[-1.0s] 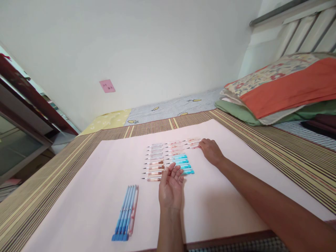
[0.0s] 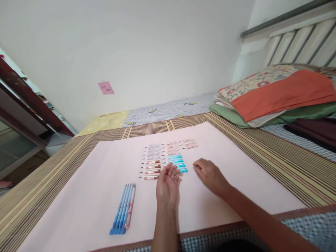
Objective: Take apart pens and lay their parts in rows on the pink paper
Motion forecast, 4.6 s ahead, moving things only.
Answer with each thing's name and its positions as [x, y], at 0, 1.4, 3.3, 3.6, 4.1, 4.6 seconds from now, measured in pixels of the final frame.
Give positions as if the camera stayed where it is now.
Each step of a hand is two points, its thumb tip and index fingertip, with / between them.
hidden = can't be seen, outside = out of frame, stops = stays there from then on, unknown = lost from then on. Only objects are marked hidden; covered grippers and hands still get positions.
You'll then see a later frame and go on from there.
pink patterned pen barrel: [130, 206] [130, 206] [133, 200] [134, 206] [177, 233] [186, 212]
left hand: [167, 166]/[171, 165] outside [129, 211]/[127, 211] [128, 219]/[128, 220] outside [170, 220]/[167, 213]
right hand: [195, 167]/[194, 169] outside unknown

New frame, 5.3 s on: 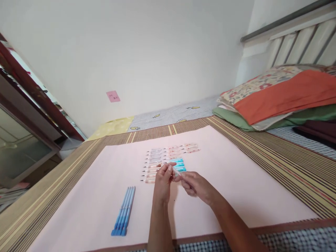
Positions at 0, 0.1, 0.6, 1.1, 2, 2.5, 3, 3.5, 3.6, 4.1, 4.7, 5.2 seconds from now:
pink patterned pen barrel: [177, 174] [178, 174] [174, 175] [174, 175] [173, 173] [175, 174] [169, 173] [167, 171] [168, 171] hidden hidden hidden
thin white pen refill: hidden hidden hidden hidden hidden hidden [177, 175] [175, 166] [175, 165] [180, 166] [178, 165] [198, 158]
left hand: [173, 166]/[176, 165] [175, 166]/[177, 166] [169, 163]/[168, 174] [170, 164]/[170, 172] [168, 163]/[169, 172] [172, 165]/[173, 170] [167, 164]/[166, 174] [165, 167]/[165, 169] [166, 168]/[165, 168] [175, 164]/[175, 170] [172, 164]/[171, 175] [173, 165]/[172, 173]
right hand: [181, 173]/[177, 182] [182, 172]/[178, 182] [177, 176]/[177, 183] [177, 177]/[176, 183] [178, 177]/[177, 179] [180, 177]/[177, 179] [182, 177]/[181, 180] [188, 169]/[185, 169] [184, 171]/[182, 171] [172, 177]/[170, 176] [185, 163]/[182, 165] [207, 161]/[205, 165]

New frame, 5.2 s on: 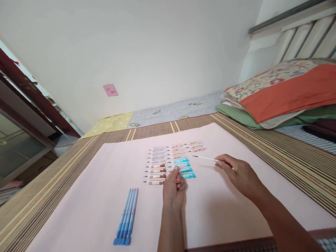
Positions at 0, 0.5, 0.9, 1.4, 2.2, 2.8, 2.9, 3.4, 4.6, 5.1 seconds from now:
thin white pen refill: [207, 158] [183, 167] [198, 153] [200, 151] [200, 150] [199, 149] [199, 149] [201, 153] [198, 152] [196, 154]
left hand: [180, 166]/[178, 174] [185, 167]/[180, 175] [185, 165]/[183, 171] stops
right hand: [217, 162]/[215, 165] [191, 166]/[188, 169] [200, 155]/[201, 157] [204, 152]/[206, 153] [204, 150]/[205, 151] [202, 150]/[204, 152] [202, 150]/[203, 152] [206, 154]/[206, 154] [206, 152]/[207, 153] [200, 153]/[206, 154]

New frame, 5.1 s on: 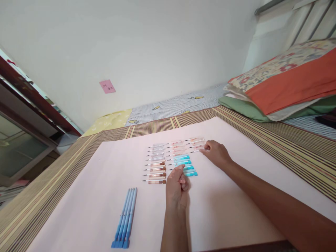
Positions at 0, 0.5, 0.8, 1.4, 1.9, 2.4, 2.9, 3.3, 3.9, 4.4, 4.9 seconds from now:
pink patterned pen barrel: hidden hidden hidden hidden hidden hidden [183, 178] [189, 169] [193, 165] [194, 162] [204, 150]
left hand: [185, 164]/[184, 168] [185, 164]/[183, 168] [185, 163]/[184, 169] [185, 163]/[184, 168] [186, 164]/[184, 168] [182, 164]/[183, 165] [181, 165]/[183, 167] [185, 162]/[190, 165] [192, 165]/[191, 162] [196, 168]/[191, 164] [185, 163]/[185, 166]
right hand: [202, 150]/[208, 150] [213, 145]/[210, 144] [217, 146]/[209, 144] [214, 145]/[207, 145] [214, 146]/[208, 144] [201, 155]/[198, 154] [183, 181]/[181, 181] [190, 167]/[190, 171] [191, 166]/[189, 168] [192, 165]/[191, 165] [206, 148]/[203, 149]

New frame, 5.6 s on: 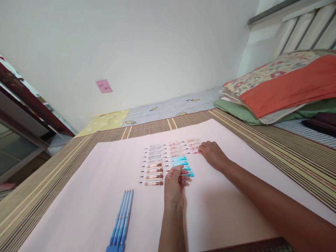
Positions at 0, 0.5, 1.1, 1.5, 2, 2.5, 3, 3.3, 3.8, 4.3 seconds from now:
right hand: [200, 150]/[200, 153] [200, 150]/[200, 152] [200, 150]/[200, 152] [194, 151]/[190, 152] [194, 152]/[192, 154] [195, 152]/[192, 154] [206, 149]/[197, 144] [215, 149]/[208, 146] [210, 151]/[205, 149] [205, 151]/[204, 150]

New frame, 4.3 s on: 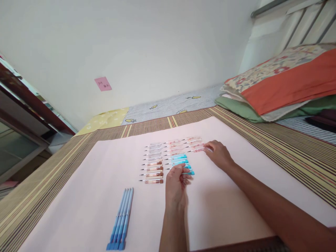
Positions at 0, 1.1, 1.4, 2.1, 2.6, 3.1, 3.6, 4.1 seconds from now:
right hand: [206, 149]/[204, 148] [207, 180]/[205, 182] [210, 162]/[204, 159] [202, 153]/[197, 152] [201, 152]/[195, 151] [206, 151]/[200, 149] [210, 151]/[206, 148] [209, 151]/[205, 148]

